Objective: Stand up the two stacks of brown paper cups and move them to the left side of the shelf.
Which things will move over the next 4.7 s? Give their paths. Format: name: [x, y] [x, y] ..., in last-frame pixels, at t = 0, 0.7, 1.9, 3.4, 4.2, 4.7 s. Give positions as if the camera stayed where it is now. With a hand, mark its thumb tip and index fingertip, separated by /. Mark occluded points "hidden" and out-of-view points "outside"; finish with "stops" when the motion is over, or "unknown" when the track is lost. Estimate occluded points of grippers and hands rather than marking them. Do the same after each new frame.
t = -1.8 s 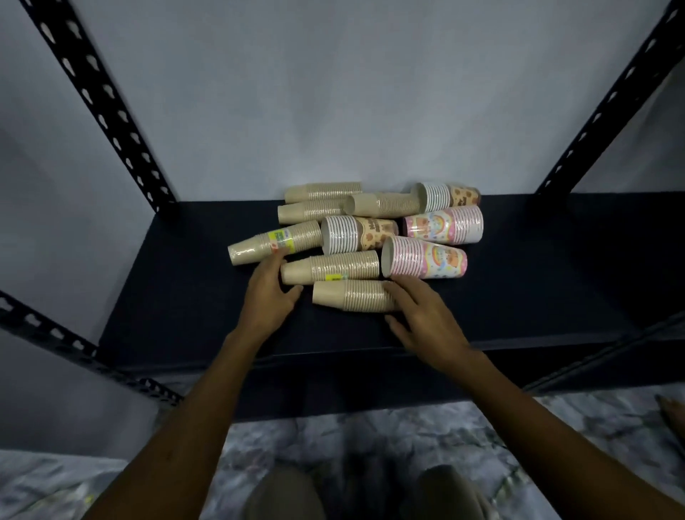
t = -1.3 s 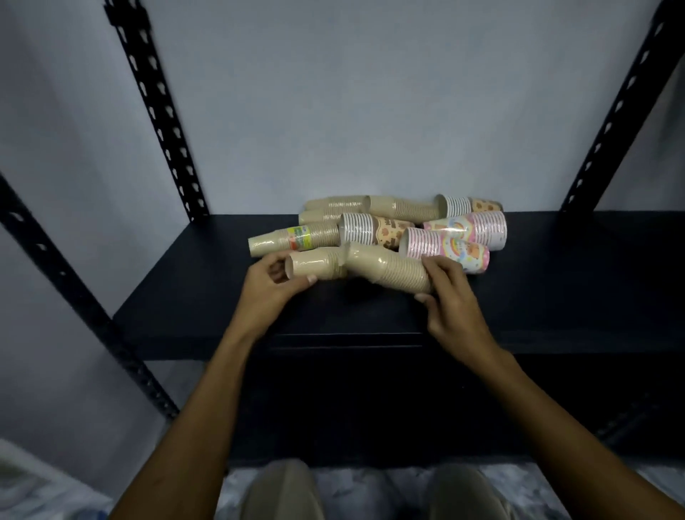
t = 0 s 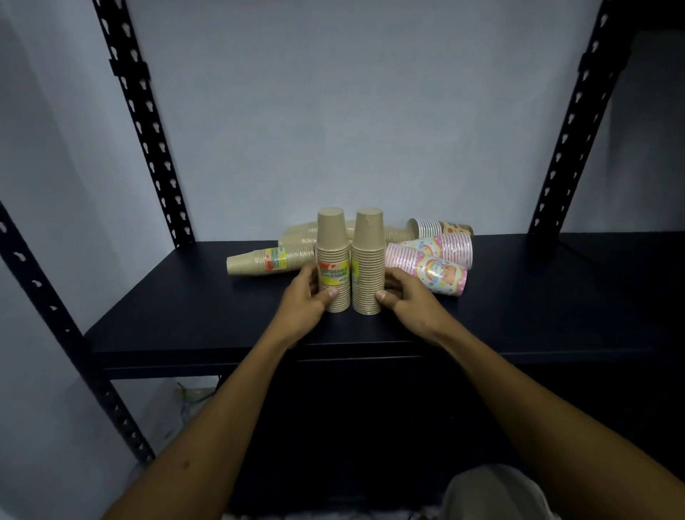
stack of brown paper cups: [368, 263] [349, 257] [346, 253] [341, 256] [198, 251] [205, 233]
stack of brown paper cups: [333, 261] [317, 253] [313, 254] [307, 257] [163, 255] [173, 238]
left hand: [337, 291]/[332, 264] [327, 284]/[312, 261] [323, 290]/[309, 261] [316, 296]/[301, 273] [182, 287]/[162, 274] [190, 266]/[173, 255]
right hand: [377, 294]/[371, 275] [342, 288]/[344, 267] [342, 283]/[349, 260] [337, 289]/[344, 268] [199, 280]/[207, 258] [206, 259]/[215, 241]

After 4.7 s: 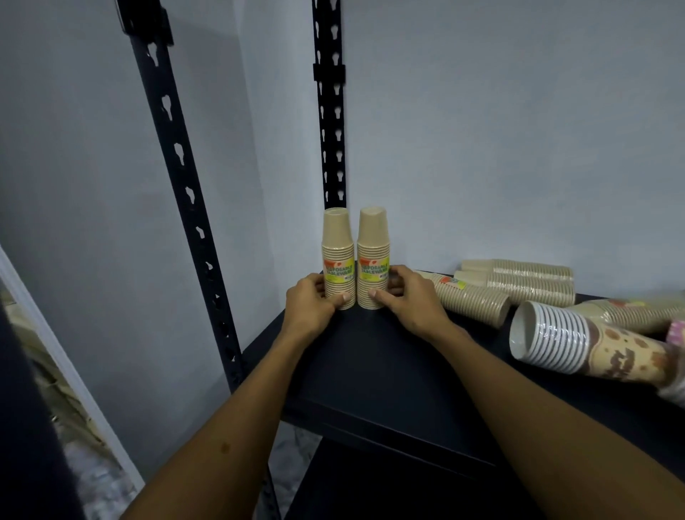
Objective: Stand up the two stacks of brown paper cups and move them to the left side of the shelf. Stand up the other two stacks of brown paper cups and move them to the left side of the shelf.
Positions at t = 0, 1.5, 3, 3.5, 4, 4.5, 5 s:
stack of brown paper cups: [462, 298] [462, 298] [462, 298] [480, 310] [477, 321] [499, 288] [496, 283]
stack of brown paper cups: [632, 313] [632, 313] [632, 313] [632, 313] [632, 313] [632, 313] [617, 311]
stack of bear-patterned paper cups: [591, 345] [591, 345] [591, 345] [618, 354] [664, 370] outside outside
left hand: [350, 295]/[332, 277] [346, 298]/[327, 278] [448, 320]/[426, 317] [469, 295]/[437, 302] [494, 301]/[449, 300] [510, 319]/[479, 281] [508, 314]/[476, 286]
right hand: [370, 291]/[380, 268] [369, 291]/[376, 272] [603, 372]/[588, 344] [633, 391]/[627, 332] [630, 386]/[628, 325] [670, 327]/[667, 289] [631, 317]/[600, 289]

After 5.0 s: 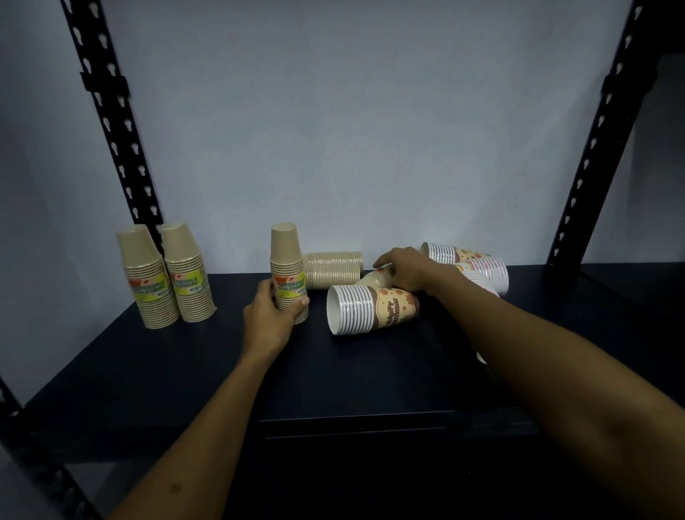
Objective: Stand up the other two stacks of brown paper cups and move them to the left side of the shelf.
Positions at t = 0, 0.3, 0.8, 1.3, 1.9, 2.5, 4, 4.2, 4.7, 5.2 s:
stack of brown paper cups: [288, 273] [288, 273] [288, 275] [288, 277] [288, 285] [288, 283] [291, 283] [290, 284] [237, 295] [145, 302]
stack of brown paper cups: [382, 278] [384, 275] [387, 273] [379, 231] [340, 287] [328, 279] [324, 281] [325, 282] [275, 290] [187, 294]
left hand: [305, 296]/[282, 279] [306, 297]/[283, 280] [305, 298]/[283, 280] [306, 312]/[282, 286] [306, 324]/[280, 294] [302, 323]/[280, 296] [302, 329]/[283, 299] [301, 330]/[283, 302] [251, 344]/[233, 314] [166, 349]/[145, 323]
right hand: [389, 281]/[374, 264] [400, 274]/[378, 262] [407, 278]/[392, 259] [361, 265]/[370, 240] [325, 315]/[341, 290] [327, 322]/[333, 286] [321, 319]/[332, 292] [322, 320]/[331, 293] [274, 332]/[286, 304] [191, 335]/[206, 309]

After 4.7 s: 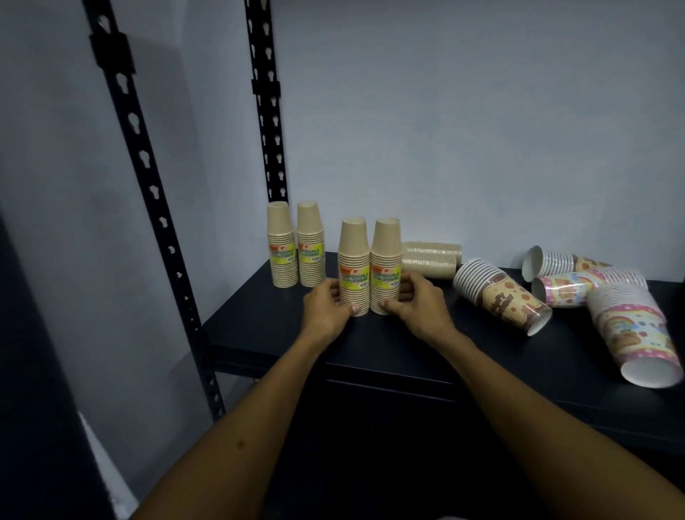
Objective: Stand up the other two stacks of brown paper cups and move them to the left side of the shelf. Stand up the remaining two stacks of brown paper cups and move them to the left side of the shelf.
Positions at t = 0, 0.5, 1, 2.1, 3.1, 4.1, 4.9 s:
stack of brown paper cups: [353, 267] [284, 263] [281, 259] stops
stack of brown paper cups: [385, 267] [315, 261] [311, 257] stops
left hand: [360, 310]/[345, 284] [294, 303]/[278, 280] [289, 297]/[270, 272] [286, 293]/[271, 275] [286, 291]/[273, 273] [365, 295]/[364, 287] [378, 269]/[376, 257]
right hand: [380, 303]/[391, 282] [313, 295]/[325, 276] [310, 292]/[322, 269] [313, 296]/[319, 277] [312, 294]/[318, 278] [441, 284]/[442, 272] [456, 268]/[448, 247]

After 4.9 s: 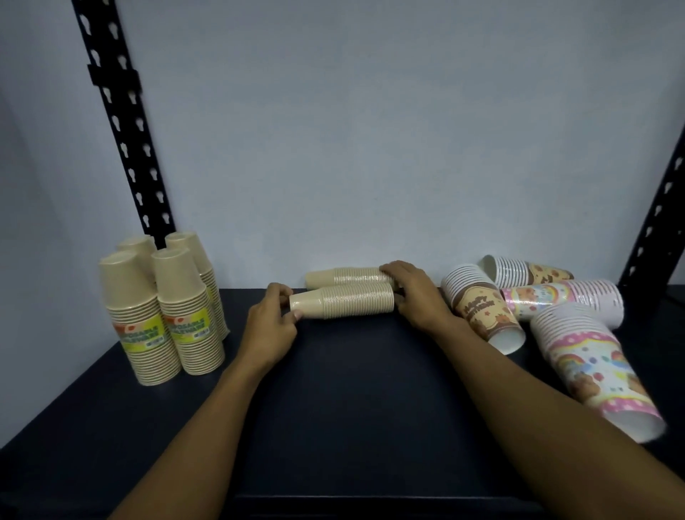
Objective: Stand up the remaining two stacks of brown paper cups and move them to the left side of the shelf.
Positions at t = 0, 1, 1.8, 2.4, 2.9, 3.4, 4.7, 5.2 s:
stack of brown paper cups: [342, 301] [324, 290] [329, 294] [328, 295] [336, 296] stops
stack of brown paper cups: [351, 278] [390, 267] [389, 290] [380, 293] stops
left hand: [297, 310]/[294, 294] [337, 271]/[303, 236] [345, 332]/[322, 301] [328, 341]/[308, 295] [345, 343]/[323, 296] [345, 339]/[331, 301] [343, 336]/[332, 308] [340, 337]/[331, 309]
right hand: [393, 296]/[382, 271] [397, 317]/[398, 294] [374, 336]/[392, 292] [381, 330]/[391, 287] [377, 325]/[381, 295] [383, 325]/[385, 291] [381, 328]/[387, 293] [378, 332]/[385, 298]

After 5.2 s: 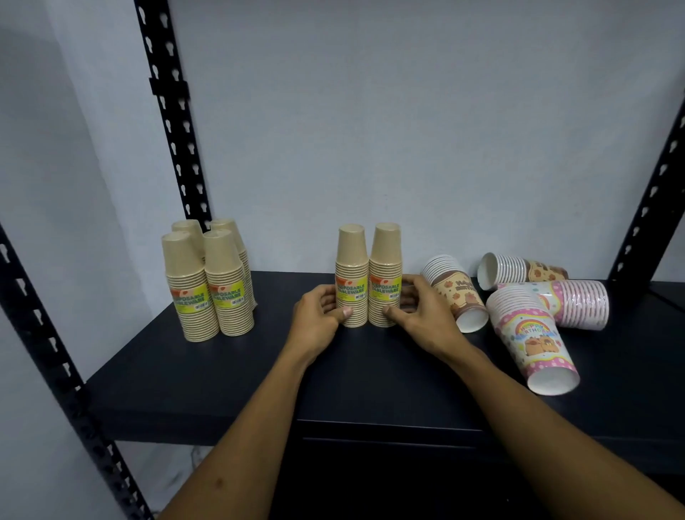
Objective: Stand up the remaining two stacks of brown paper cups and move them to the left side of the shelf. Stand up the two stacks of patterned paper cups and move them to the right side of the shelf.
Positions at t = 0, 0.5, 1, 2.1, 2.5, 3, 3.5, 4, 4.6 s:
stack of brown paper cups: [352, 277] [318, 294] [197, 319] [180, 311] [181, 311] [180, 310] [181, 310] [175, 314] [175, 314]
stack of brown paper cups: [385, 276] [353, 292] [236, 315] [218, 307] stops
stack of pink rainbow-patterned paper cups: [533, 339] [533, 339] [533, 339] [533, 339] [533, 339] [533, 339] [533, 339] [533, 339] [532, 318]
left hand: [351, 311]/[344, 288] [317, 330]/[310, 306] [200, 362]/[194, 333] [192, 358]/[176, 339] [193, 359]/[176, 337] [192, 359]/[177, 339] [192, 361]/[174, 338] [209, 390]/[217, 379] [421, 368]/[408, 354]
right hand: [383, 308]/[390, 280] [354, 328]/[363, 295] [243, 353]/[253, 315] [228, 350]/[241, 324] [230, 355]/[241, 328] [231, 355]/[241, 327] [231, 356]/[244, 327] [271, 361]/[276, 339] [516, 389]/[517, 358]

